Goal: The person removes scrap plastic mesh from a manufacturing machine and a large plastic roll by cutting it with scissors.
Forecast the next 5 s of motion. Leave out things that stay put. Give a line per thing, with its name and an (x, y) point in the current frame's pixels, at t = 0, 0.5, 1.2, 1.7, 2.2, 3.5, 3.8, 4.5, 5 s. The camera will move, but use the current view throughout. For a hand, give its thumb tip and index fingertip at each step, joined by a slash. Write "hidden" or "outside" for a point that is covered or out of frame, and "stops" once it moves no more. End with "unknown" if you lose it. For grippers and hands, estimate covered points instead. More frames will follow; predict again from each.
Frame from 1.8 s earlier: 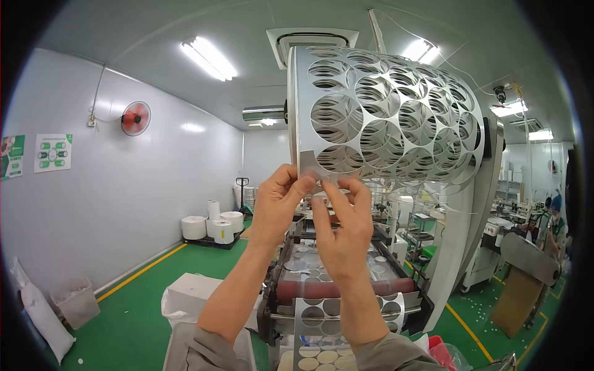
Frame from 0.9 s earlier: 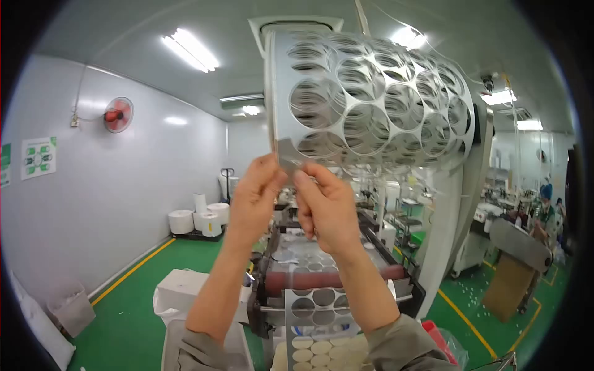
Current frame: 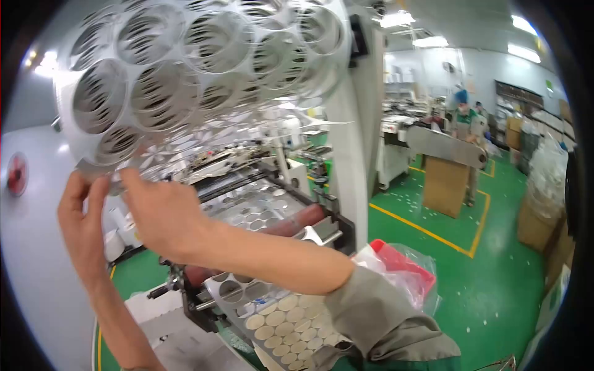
large roll of perforated scrap plastic mesh: (200, 74) (132, 112) (184, 63) (117, 99) (103, 113) (150, 68) (116, 88) (87, 112) (108, 98)
left hand: (103, 176)/(105, 179) (116, 163)/(116, 165) (79, 120)/(60, 108) (84, 111)/(74, 102) (84, 108)/(74, 102) (82, 111)/(71, 105) stops
right hand: (131, 199)/(133, 185) outside (221, 185)/(206, 160) (115, 58)/(139, 21) (110, 90)/(115, 67) (174, 206)/(172, 183) unknown

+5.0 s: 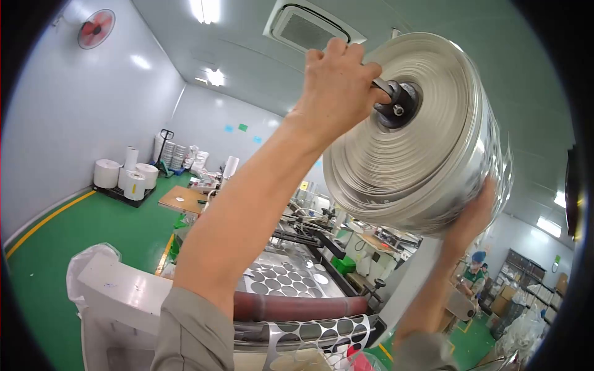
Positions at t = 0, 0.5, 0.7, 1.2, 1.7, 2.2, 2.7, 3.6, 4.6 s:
large roll of perforated scrap plastic mesh: (418, 134) (417, 132) (414, 133) (417, 133) (414, 136) (422, 136) (416, 130) (412, 135) (416, 159)
left hand: (384, 99)/(375, 75) (383, 98)/(375, 74) (384, 98)/(374, 75) (383, 98)/(375, 76) (382, 98)/(374, 74) (384, 99)/(376, 73) (382, 97)/(375, 72) (373, 84)/(371, 71) (376, 84)/(372, 73)
right hand: (464, 194)/(476, 172) (507, 156)/(506, 136) (497, 86)/(473, 92) (325, 264)/(324, 249) (496, 155)/(492, 144) (487, 193)/(481, 177) (373, 212)/(411, 196) (496, 107)/(484, 103) (506, 146)/(494, 133)

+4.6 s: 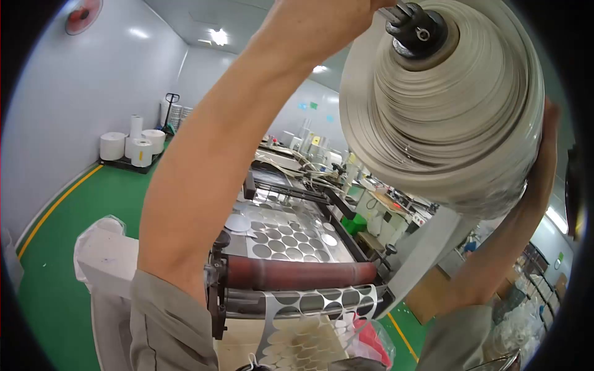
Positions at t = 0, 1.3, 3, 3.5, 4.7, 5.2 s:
large roll of perforated scrap plastic mesh: (444, 107) (446, 101) (473, 137) (447, 97) (378, 108) (243, 59)
right hand: (554, 113)/(535, 94) (334, 221)/(337, 209) (481, 173)/(473, 160) (487, 164)/(474, 144) (461, 139)/(457, 130) (361, 114)/(350, 114)

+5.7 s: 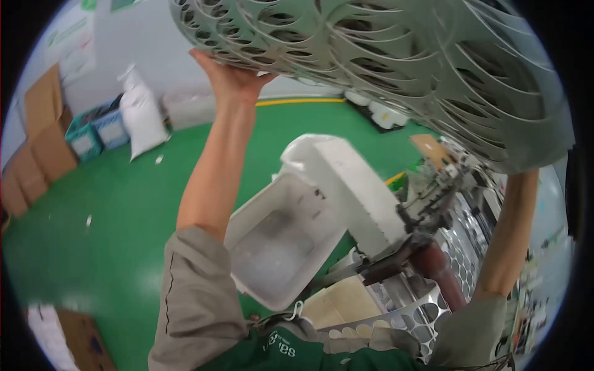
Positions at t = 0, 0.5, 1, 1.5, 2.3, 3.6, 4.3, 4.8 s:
large roll of perforated scrap plastic mesh: (390, 60) (175, 168) (188, 304) (188, 304) hidden hidden hidden hidden
perforated plastic mesh sheet: (399, 325) (399, 325) (399, 325) (392, 337) (408, 343) outside hidden (471, 317)
left hand: (188, 52)/(230, 34) (110, 270)/(118, 232) outside (228, 328)/(226, 325) outside unknown
right hand: (504, 89)/(495, 93) (161, 183)/(180, 171) (238, 326)/(227, 316) (288, 340)/(286, 333) (310, 350)/(312, 344) unknown

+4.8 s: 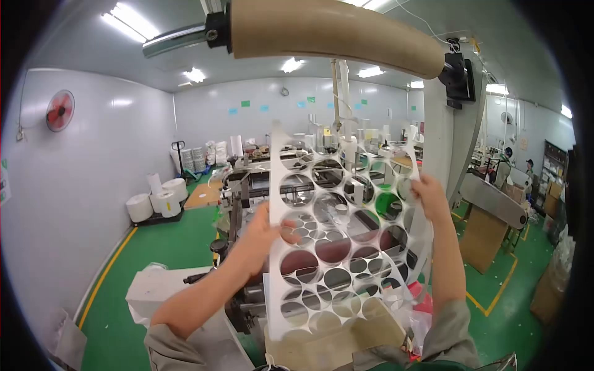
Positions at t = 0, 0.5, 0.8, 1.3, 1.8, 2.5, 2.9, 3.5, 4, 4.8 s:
perforated plastic mesh sheet: (343, 237) (319, 143) (315, 148) (313, 156) (314, 184) (310, 189) (311, 190) (348, 162) (344, 161) (338, 172)
left hand: (282, 225)/(281, 203) (249, 74)/(249, 64) (244, 71)/(244, 62) (239, 60)/(235, 53) (168, 164)/(164, 157) (212, 264)/(204, 271) (220, 258)/(217, 257) (465, 75)/(468, 69) (444, 58)/(448, 53) (433, 74)/(449, 53)
right hand: (413, 179)/(411, 179) (414, 19)/(420, 21) (408, 13)/(408, 18) (433, 29)/(425, 27) (442, 57)/(432, 45) (437, 58)/(432, 43) (435, 70)/(433, 49) (445, 68)/(449, 38) (444, 67)/(451, 39) (439, 62)/(442, 41)

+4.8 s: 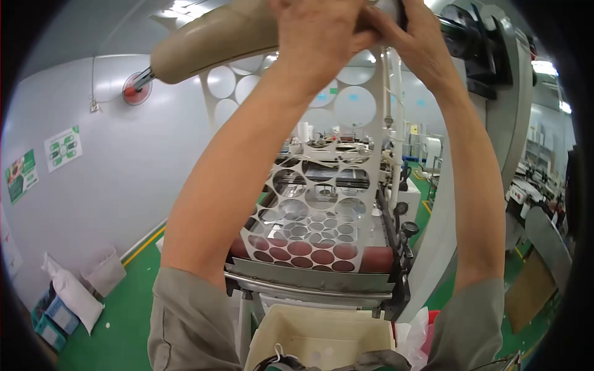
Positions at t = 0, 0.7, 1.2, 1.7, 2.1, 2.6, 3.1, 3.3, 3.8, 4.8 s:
perforated plastic mesh sheet: (316, 172) (268, 167) (241, 174) (218, 179) (202, 183) (199, 179) (183, 173) (176, 159) (189, 166) hidden
left hand: (370, 33)/outside (162, 25)/(142, 9) unknown

